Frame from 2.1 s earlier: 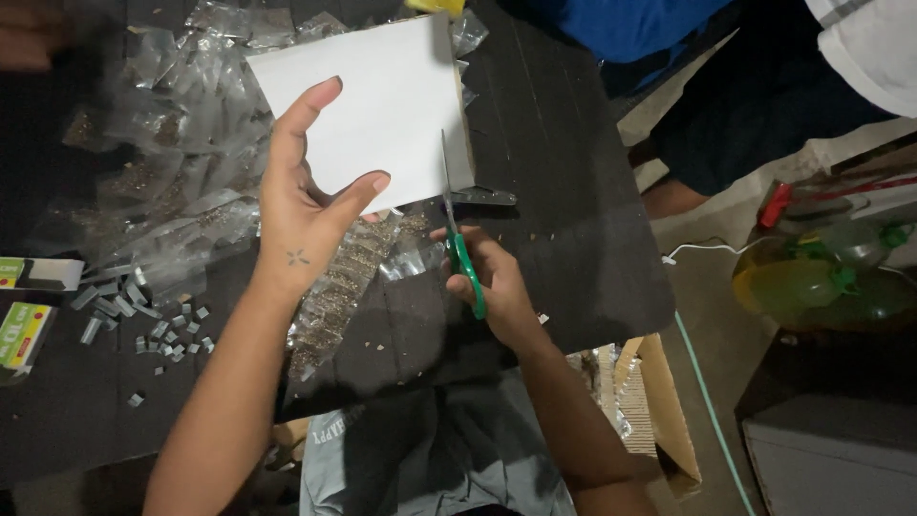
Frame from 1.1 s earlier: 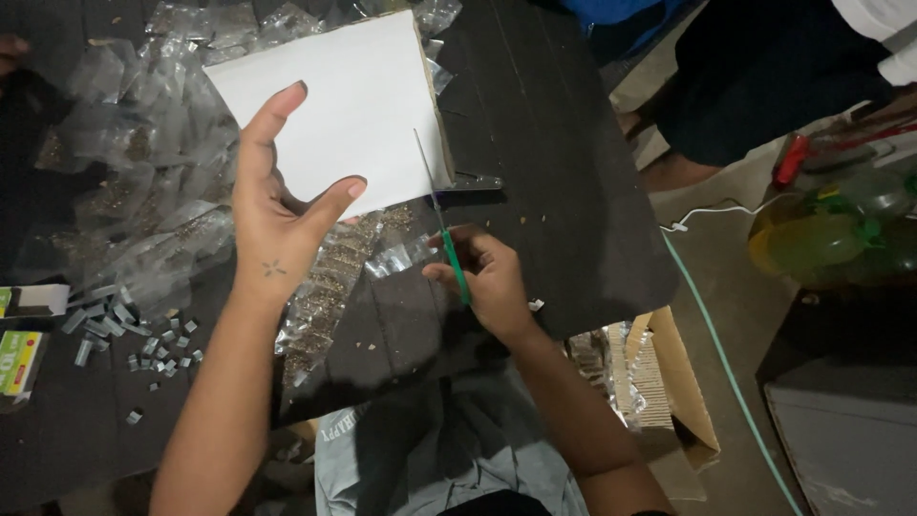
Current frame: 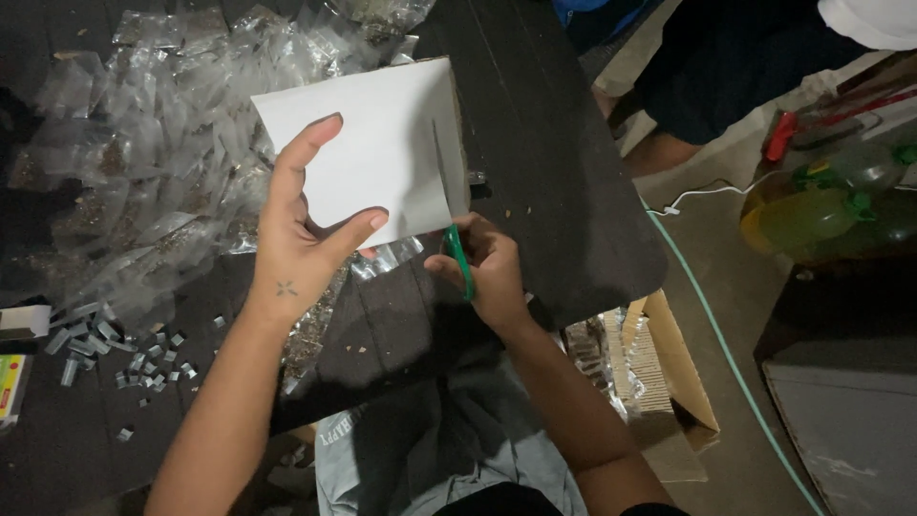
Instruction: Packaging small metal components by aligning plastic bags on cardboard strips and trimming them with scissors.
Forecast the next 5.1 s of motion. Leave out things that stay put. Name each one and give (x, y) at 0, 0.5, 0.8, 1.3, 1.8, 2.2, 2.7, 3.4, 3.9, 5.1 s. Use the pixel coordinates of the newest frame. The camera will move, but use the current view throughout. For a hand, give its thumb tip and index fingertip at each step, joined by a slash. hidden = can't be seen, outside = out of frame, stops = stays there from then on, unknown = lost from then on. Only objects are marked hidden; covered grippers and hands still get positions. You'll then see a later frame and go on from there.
white cardboard sheet: (370, 152) (374, 155) (398, 175) (409, 185) (422, 194) (424, 198) (428, 203) (286, 89) (144, 27) (206, 67)
green-handled scissors: (451, 219) (453, 223) (468, 217) (473, 215) (480, 212) (486, 208) (487, 208) (476, 184) (405, 114) (350, 171)
left hand: (379, 211)/(333, 129) (385, 217)/(337, 128) (402, 229)/(372, 146) (411, 239)/(395, 158) (419, 248)/(413, 171) (420, 255)/(419, 177) (421, 257)/(422, 179) (309, 151)/(245, 107) (222, 103)/(135, 46) (270, 149)/(195, 84)
right hand: (427, 264)/(442, 241) (431, 267)/(429, 229) (448, 255)/(442, 215) (449, 250)/(452, 213) (455, 254)/(466, 202) (460, 249)/(466, 198) (458, 251)/(466, 209) (419, 219)/(536, 135) (349, 156)/(396, 40) (338, 220)/(344, 205)

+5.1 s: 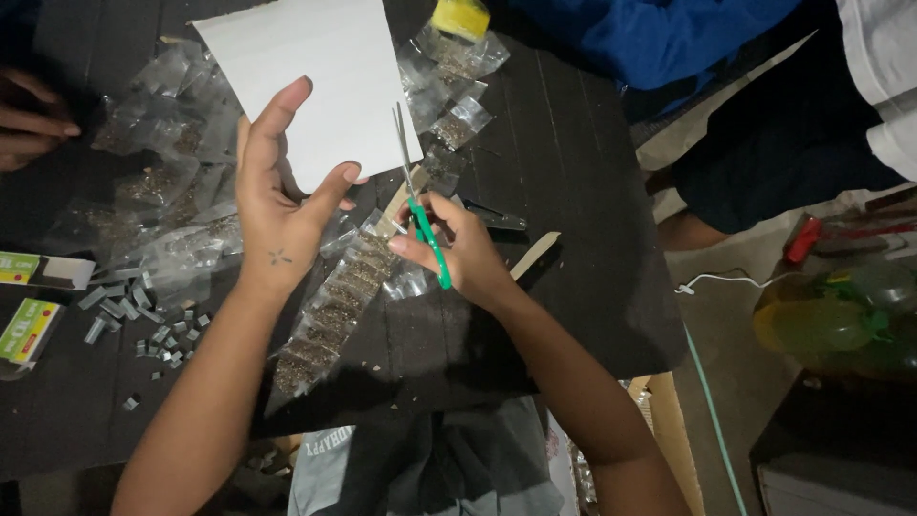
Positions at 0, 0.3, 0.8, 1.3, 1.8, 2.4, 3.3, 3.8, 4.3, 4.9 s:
white cardboard sheet: (318, 83) (316, 87) (346, 101) (361, 108) (377, 124) (396, 138) (426, 168) (425, 168) (238, 63) (235, 60)
green-handled scissors: (414, 198) (413, 198) (426, 189) (433, 192) (445, 192) (460, 191) (487, 171) (487, 169) (410, 205) (473, 61)
thin cardboard strip: hidden hidden hidden hidden hidden hidden hidden (500, 44) (507, 210) (507, 210)
left hand: (352, 165)/(304, 96) (353, 163)/(301, 91) (372, 181)/(331, 104) (379, 191)/(345, 110) (395, 202)/(367, 118) (410, 219)/(387, 132) (428, 248)/(424, 164) (420, 240)/(420, 165) (306, 137)/(263, 101) (298, 144)/(278, 112)
right hand: (393, 242)/(399, 228) (390, 240)/(406, 234) (397, 233)/(411, 224) (396, 234)/(414, 225) (404, 228)/(422, 221) (421, 223)/(432, 212) (451, 213)/(462, 188) (450, 207)/(453, 194) (387, 256)/(405, 237) (459, 105)/(480, 86)

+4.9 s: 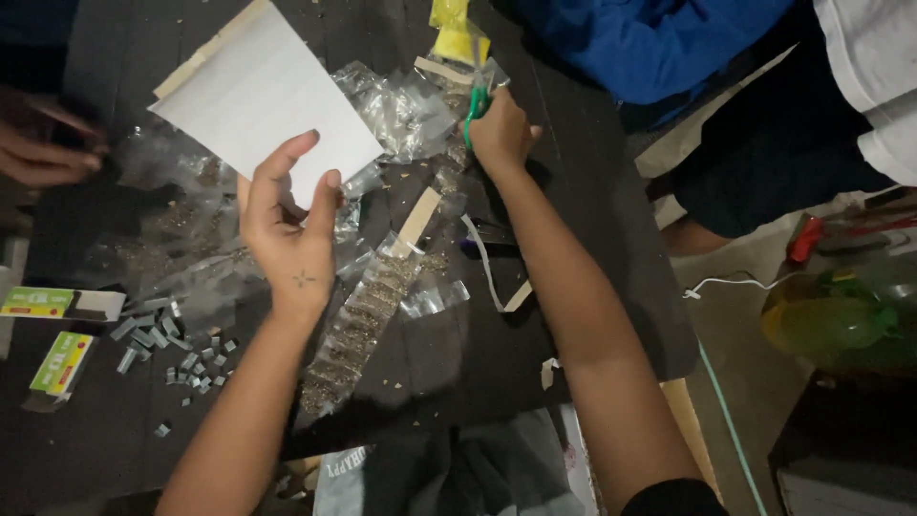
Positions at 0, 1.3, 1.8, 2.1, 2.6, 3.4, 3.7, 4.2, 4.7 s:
white cardboard sheet: (269, 97) (259, 99) (347, 124) (348, 125) (369, 139) (398, 165) (404, 170) (389, 180) (387, 200)
green-handled scissors: (477, 83) (420, 219) (432, 222) (432, 224) (436, 223) (459, 223) (461, 226) (449, 228) (441, 228)
left hand: (326, 170)/(308, 142) (345, 192)/(327, 148) (381, 201)/(369, 152) (380, 202)/(369, 152) (385, 204)/(341, 134) (416, 229)/(393, 154) (414, 232)/(398, 156) (355, 179)/(290, 124) (366, 178)/(371, 177)
right hand: (466, 124)/(484, 106) (409, 293)/(422, 249) (413, 281)/(421, 250) (410, 277)/(422, 253) (413, 274)/(432, 262) (427, 262)/(441, 251) (429, 264)/(433, 244) (418, 268)/(426, 256) (402, 276)/(449, 272)

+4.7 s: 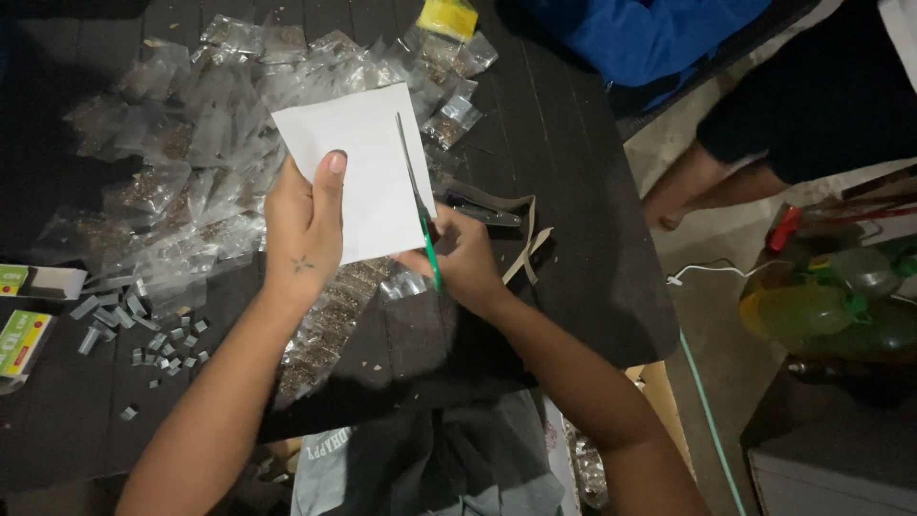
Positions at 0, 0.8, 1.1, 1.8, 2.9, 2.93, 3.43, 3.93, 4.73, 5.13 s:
white cardboard sheet: (361, 172) (380, 186) (396, 199) (394, 202) (282, 113) (279, 110) (271, 70) (272, 70) (333, 93) (331, 91)
green-handled scissors: (420, 205) (430, 202) (443, 197) (443, 196) (469, 180) (475, 176) (454, 180) (416, 203) stops
thin cardboard strip: hidden hidden hidden hidden (456, 181) (462, 176) (478, 191) (470, 247) (459, 250) (460, 255)
left hand: (337, 147)/(344, 148) (359, 162)/(358, 177) (378, 176)/(372, 199) (374, 177)/(367, 196) (261, 125)/(209, 73) (263, 125)/(231, 78) (319, 145)/(300, 104) (327, 147)/(306, 107) (356, 171)/(341, 118) (357, 174)/(339, 116)
right hand: (378, 254)/(427, 251) (391, 249)/(404, 219) (405, 229)/(414, 201) (411, 232)/(420, 206) (432, 212)/(487, 147) (442, 205)/(476, 159) (454, 202)/(451, 219) (412, 228)/(451, 155) (395, 251)/(405, 237) (391, 248)/(407, 244)

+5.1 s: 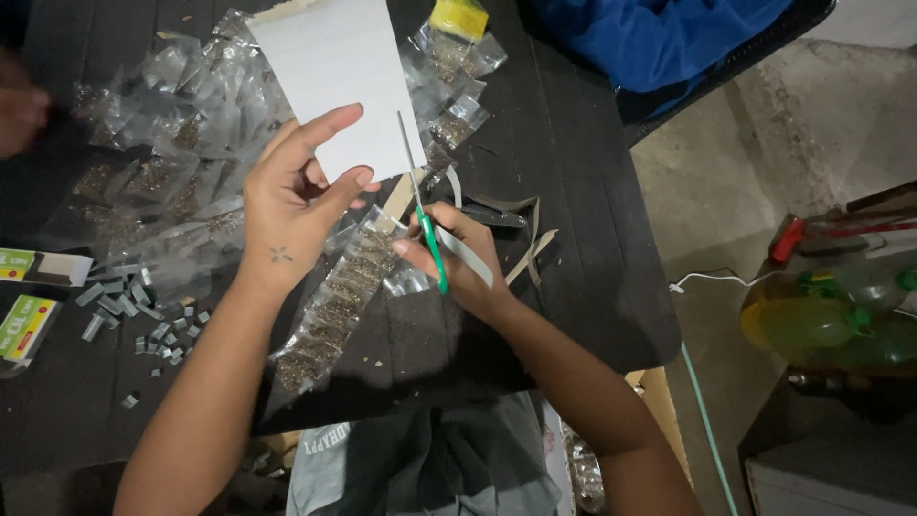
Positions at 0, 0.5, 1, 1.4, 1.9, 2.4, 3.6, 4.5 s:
white cardboard sheet: (344, 86) (363, 112) (381, 128) (383, 129) (396, 138) (398, 140) (429, 170) (432, 200)
green-handled scissors: (418, 204) (427, 200) (435, 202) (436, 198) (446, 196) (447, 194) (472, 191) (483, 190)
thin cardboard strip: (466, 254) (468, 251) (471, 251) (472, 251) (476, 243) (481, 249) (499, 240) (514, 247)
left hand: (366, 169)/(351, 111) (382, 184)/(366, 119) (389, 197)/(383, 129) (394, 198)/(388, 132) (404, 208)/(399, 140) (404, 211)/(401, 143) (423, 236)/(439, 188) (415, 253)/(450, 212)
right hand: (398, 244)/(413, 241) (403, 243)/(419, 241) (406, 242)/(428, 241) (407, 235)/(426, 235) (414, 232)/(453, 155) (417, 240)/(428, 218) (440, 224)/(444, 179) (450, 226)/(452, 182)

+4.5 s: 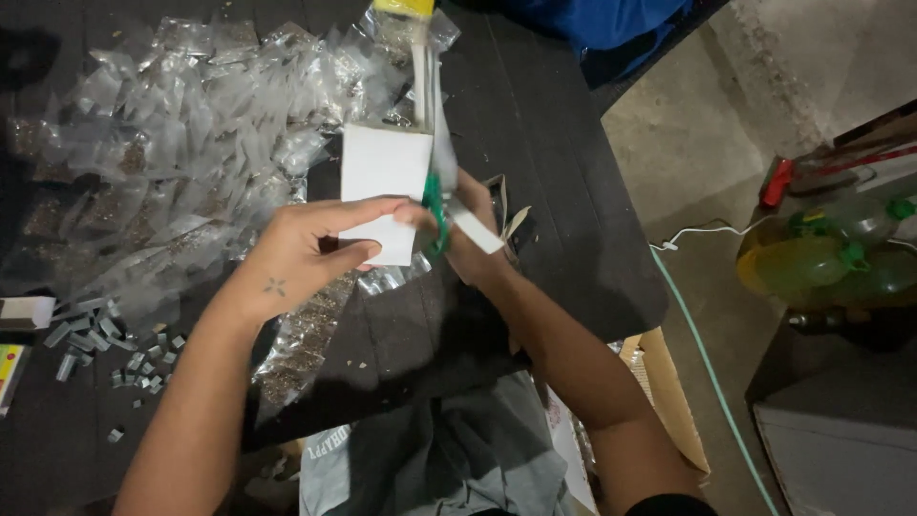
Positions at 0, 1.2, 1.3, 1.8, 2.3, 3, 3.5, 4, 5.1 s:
white cardboard sheet: (384, 192) (277, 117) (276, 112) (235, 41) (264, 78) (275, 82) (312, 96) (298, 105) (320, 155)
green-handled scissors: (434, 175) (592, 3) (642, 11) (410, 187) (362, 191) (361, 192) (379, 187) (371, 186) (377, 203)
thin cardboard strip: (477, 229) (497, 116) stops
thin cardboard strip: (421, 79) (384, 161) (400, 146) stops
left hand: (374, 249)/(404, 202) (291, 146)/(147, 81) (277, 144)/(213, 116) (240, 85)/(230, 68) (287, 133)/(270, 118) (289, 133)/(273, 106) (330, 140)/(322, 137) (303, 131)/(307, 121) (288, 139)/(289, 114)
right hand: (403, 217)/(403, 171) (649, 125)/(565, 45) (655, 145)/(585, 66) (374, 261)/(357, 176) (347, 245)/(352, 213) (346, 240)/(362, 233) (352, 231)/(371, 217) (350, 231)/(369, 226) (345, 241)/(354, 231)

